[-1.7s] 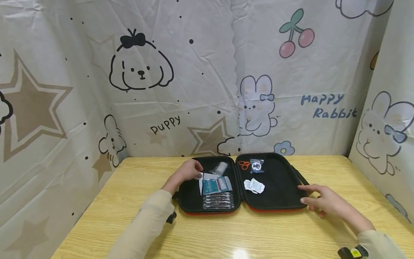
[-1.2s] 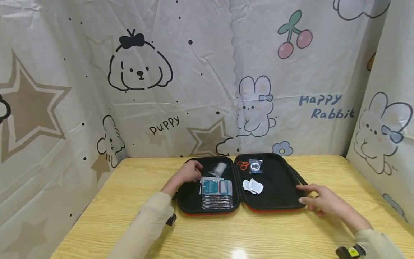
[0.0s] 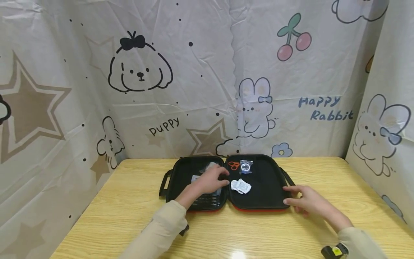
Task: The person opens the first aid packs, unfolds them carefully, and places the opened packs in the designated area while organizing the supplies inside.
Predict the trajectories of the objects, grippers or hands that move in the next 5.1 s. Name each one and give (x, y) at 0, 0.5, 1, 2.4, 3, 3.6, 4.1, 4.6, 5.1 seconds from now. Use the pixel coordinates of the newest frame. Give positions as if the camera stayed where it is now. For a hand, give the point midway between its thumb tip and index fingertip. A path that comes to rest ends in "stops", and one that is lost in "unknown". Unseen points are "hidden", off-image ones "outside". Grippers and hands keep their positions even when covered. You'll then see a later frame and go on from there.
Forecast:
tape roll in clear wrapper: (246, 167) (246, 167) (246, 167) (237, 171) (241, 167) (246, 162) (254, 164) (262, 171) (272, 180)
right hand: (280, 192) (276, 190) (259, 166) (242, 167) (246, 162) (253, 159) (262, 161) (270, 169) (279, 177)

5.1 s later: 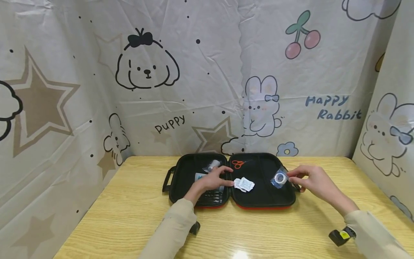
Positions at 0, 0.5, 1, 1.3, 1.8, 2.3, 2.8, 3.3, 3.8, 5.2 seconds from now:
tape roll in clear wrapper: (279, 178) (280, 190) (271, 193) (261, 196) (261, 195) (253, 196) stops
small white sachet: (246, 185) (246, 185) (246, 185) (246, 185) (246, 185) (246, 185) (246, 185) (246, 185) (246, 185) (265, 180)
right hand: (285, 176) (285, 187) (276, 192) (268, 194) (266, 185) (259, 182) (260, 177) (251, 177) (246, 180) (263, 178)

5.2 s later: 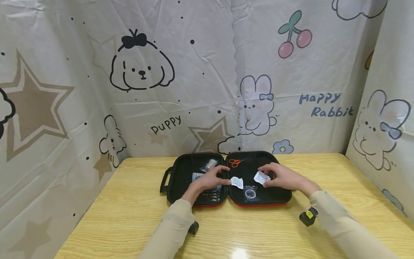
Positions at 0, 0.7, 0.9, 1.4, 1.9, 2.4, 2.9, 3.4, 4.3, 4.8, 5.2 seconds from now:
small white sachet: (261, 178) (272, 178) (270, 179) (257, 180) (255, 181) (243, 180) stops
small white sachet: (237, 183) (237, 183) (237, 183) (237, 183) (237, 183) (237, 183) (237, 183) (237, 183) (237, 182) (244, 178) (255, 175)
right hand: (259, 176) (268, 176) (267, 178) (258, 175) (259, 174) (255, 171) (254, 169) (242, 175) (237, 182) (244, 178) (254, 175)

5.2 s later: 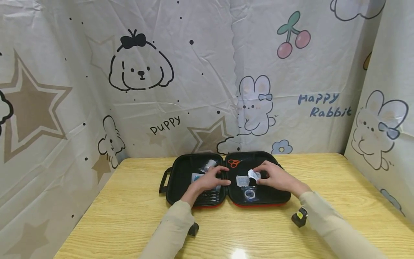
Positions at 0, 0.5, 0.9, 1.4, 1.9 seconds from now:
small white sachet: (254, 175) (267, 175) (267, 178) (255, 181) (255, 182)
right hand: (254, 175) (266, 176) (266, 179) (258, 178) (259, 177)

